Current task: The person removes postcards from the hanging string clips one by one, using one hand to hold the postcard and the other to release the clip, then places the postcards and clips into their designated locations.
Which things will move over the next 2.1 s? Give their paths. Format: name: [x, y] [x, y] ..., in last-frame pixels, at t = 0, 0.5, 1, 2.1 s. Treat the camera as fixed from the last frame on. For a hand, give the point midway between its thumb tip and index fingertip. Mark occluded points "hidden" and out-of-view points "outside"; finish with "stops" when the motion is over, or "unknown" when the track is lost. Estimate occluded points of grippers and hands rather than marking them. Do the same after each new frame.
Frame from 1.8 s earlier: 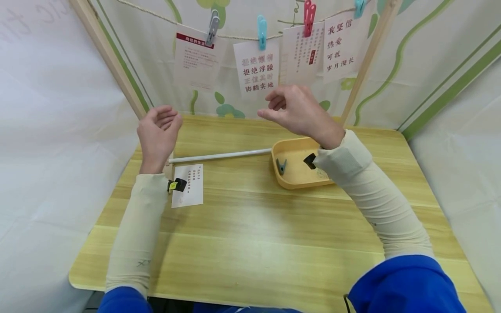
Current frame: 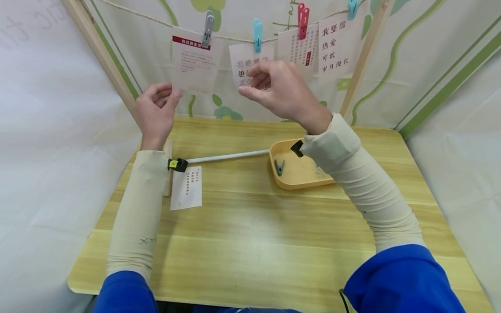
right hand: [244, 85] [236, 74] [228, 59] unknown

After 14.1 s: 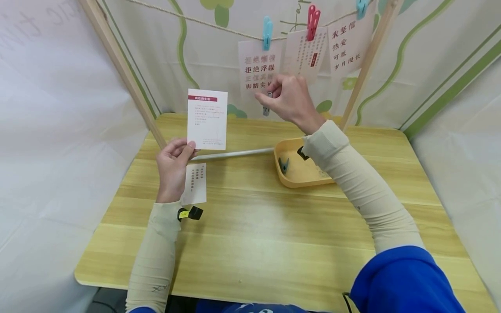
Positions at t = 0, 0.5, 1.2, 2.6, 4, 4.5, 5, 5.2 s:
white postcard with red header stripe: [207, 119] [207, 123] [208, 128] [216, 141] [219, 159] [219, 161] [221, 167] [222, 168]
gray clothespin: [267, 104] [272, 108] [280, 113] [289, 128] [295, 140] [296, 145] [298, 149] [298, 149]
left hand: [191, 141] [191, 144] [192, 148] [200, 160] [205, 176] [205, 180] [209, 184] [209, 186]
right hand: [263, 93] [268, 97] [277, 104] [286, 119] [293, 137] [293, 142] [295, 146] [296, 147]

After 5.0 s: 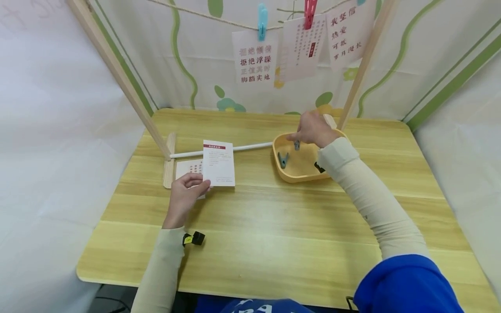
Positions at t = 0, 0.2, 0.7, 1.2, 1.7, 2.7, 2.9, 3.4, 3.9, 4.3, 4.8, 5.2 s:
white postcard with red header stripe: [218, 163] [219, 164] [221, 170] [222, 173] stops
gray clothespin: [297, 143] [297, 144] [297, 148] [298, 151] [298, 153] [299, 158] stops
left hand: [206, 181] [207, 183] [208, 187] [209, 189] [208, 193] [208, 196] [208, 196] [207, 197] [206, 197] [205, 197] [207, 196] [209, 192]
right hand: [294, 141] [295, 142] [296, 140] [294, 144] [293, 145] [296, 149] stops

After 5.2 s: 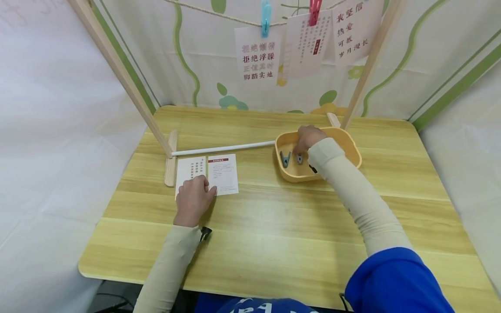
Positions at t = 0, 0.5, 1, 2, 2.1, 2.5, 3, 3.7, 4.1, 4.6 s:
left hand: [210, 191] [210, 188] [211, 183] [217, 170] [217, 168] [218, 161] [222, 154] [224, 142] [227, 136] [232, 128]
right hand: [299, 150] [300, 145] [300, 140] [302, 138] [301, 138] [302, 133] [303, 127] [297, 113] [296, 109] [295, 101]

